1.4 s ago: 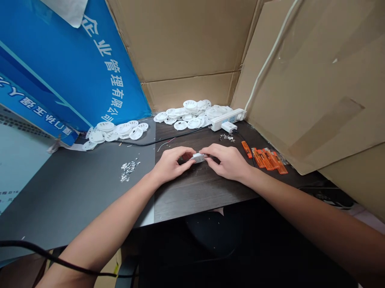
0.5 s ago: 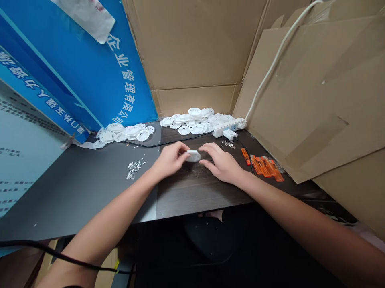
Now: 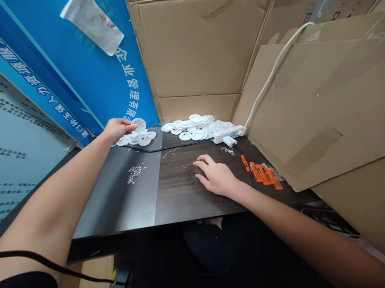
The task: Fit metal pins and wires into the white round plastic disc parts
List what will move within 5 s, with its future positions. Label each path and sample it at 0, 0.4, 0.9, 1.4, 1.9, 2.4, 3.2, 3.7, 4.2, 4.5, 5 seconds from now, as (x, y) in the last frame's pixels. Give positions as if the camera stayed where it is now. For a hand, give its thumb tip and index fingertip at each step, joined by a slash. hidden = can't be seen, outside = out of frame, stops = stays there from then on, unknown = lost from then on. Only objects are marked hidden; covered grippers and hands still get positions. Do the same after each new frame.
white round plastic disc: (138, 125) (137, 124) (128, 128) (119, 132) stops
white round plastic disc: (200, 135) (184, 135) (181, 136) (184, 168) (191, 174) (199, 177) (199, 174) (212, 187) (198, 173) stops
left hand: (140, 128)/(132, 127) (137, 126)/(130, 125) (129, 125)/(127, 127) (145, 168)/(146, 167) (149, 159)/(148, 161) (195, 165)/(192, 164) (194, 160)/(192, 158) (190, 153)/(188, 152) (194, 165)/(193, 168) stops
right hand: (198, 173)/(195, 163) (184, 140)/(185, 138) (185, 137)/(184, 138) (192, 171)/(185, 170) (188, 183)/(192, 161) (196, 190)/(197, 168) (197, 185)/(199, 163) (206, 211)/(208, 169) (193, 185)/(194, 165) stops

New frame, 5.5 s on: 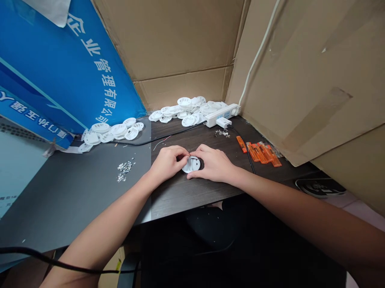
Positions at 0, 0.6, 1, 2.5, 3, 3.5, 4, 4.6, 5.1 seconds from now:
white round plastic disc: (191, 164) (191, 165) (190, 162) (195, 165) (196, 168) (195, 173) (193, 164) stops
thin metal pick tool: hidden hidden hidden hidden (207, 150) (204, 150) (199, 157) hidden hidden
left hand: (186, 157)/(189, 159) (185, 166)/(191, 162) (181, 169)/(187, 147) (198, 175)/(195, 169) (195, 179)/(193, 172) (194, 182)/(189, 176) (195, 171)/(193, 167) (195, 171)/(190, 169) (195, 173)/(195, 166)
right hand: (187, 178)/(187, 157) (187, 178)/(188, 157) (187, 175)/(188, 153) (201, 162)/(198, 166) (196, 159)/(196, 159) (193, 164)/(197, 163) (203, 157)/(192, 158) stops

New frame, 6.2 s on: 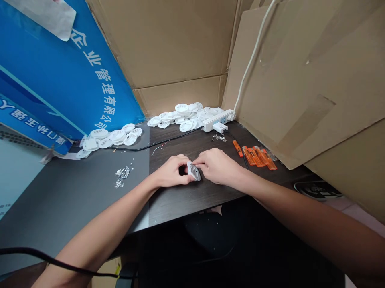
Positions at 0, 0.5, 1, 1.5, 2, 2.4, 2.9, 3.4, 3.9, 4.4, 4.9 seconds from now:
white round plastic disc: (194, 171) (195, 165) (195, 162) (194, 163) (194, 165) (193, 163) (194, 163) (192, 159) (192, 161) (193, 163) (195, 165)
thin metal pick tool: hidden (204, 154) (212, 138) (207, 150) hidden hidden hidden hidden (200, 149) (201, 161) (201, 162)
left hand: (193, 178)/(188, 175) (197, 173)/(194, 167) (198, 174)/(197, 162) (196, 175)/(198, 163) (195, 177)/(197, 167) (195, 175)/(195, 167) (196, 173)/(196, 167) (194, 167)/(196, 161) (195, 169)/(194, 162) (195, 172)/(194, 165) (196, 174)/(196, 167)
right hand: (200, 166)/(197, 174) (207, 152)/(203, 155) (215, 139)/(214, 140) (208, 151)/(206, 150) (199, 158)/(196, 158) (197, 156)/(191, 154) (197, 157)/(193, 157) (201, 156)/(190, 156) (205, 153)/(196, 149) (205, 160)/(193, 158) (206, 161)/(196, 162)

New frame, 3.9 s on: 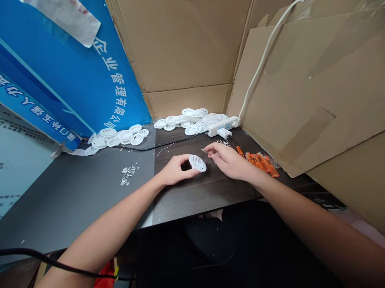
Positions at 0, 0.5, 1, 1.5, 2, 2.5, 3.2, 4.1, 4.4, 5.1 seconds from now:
white round plastic disc: (197, 163) (198, 166) (199, 168) (200, 169) (200, 169) (201, 169) (201, 169) (202, 170) stops
thin metal pick tool: (205, 152) (205, 164) (205, 165) hidden hidden hidden hidden hidden hidden hidden
left hand: (199, 171)/(199, 165) (199, 175)/(198, 167) (201, 176)/(200, 170) (201, 178)/(201, 172) (201, 177)/(200, 171) (204, 177)/(200, 173) (203, 176)/(200, 173) (205, 177)/(200, 176) stops
right hand: (210, 157)/(201, 152) (209, 163)/(198, 161) (210, 165)/(200, 165) (209, 165)/(202, 168) (210, 166)/(202, 168) (210, 168)/(205, 173) (208, 165)/(197, 166) (207, 165)/(201, 167) (207, 165)/(201, 168) (207, 165)/(207, 170)

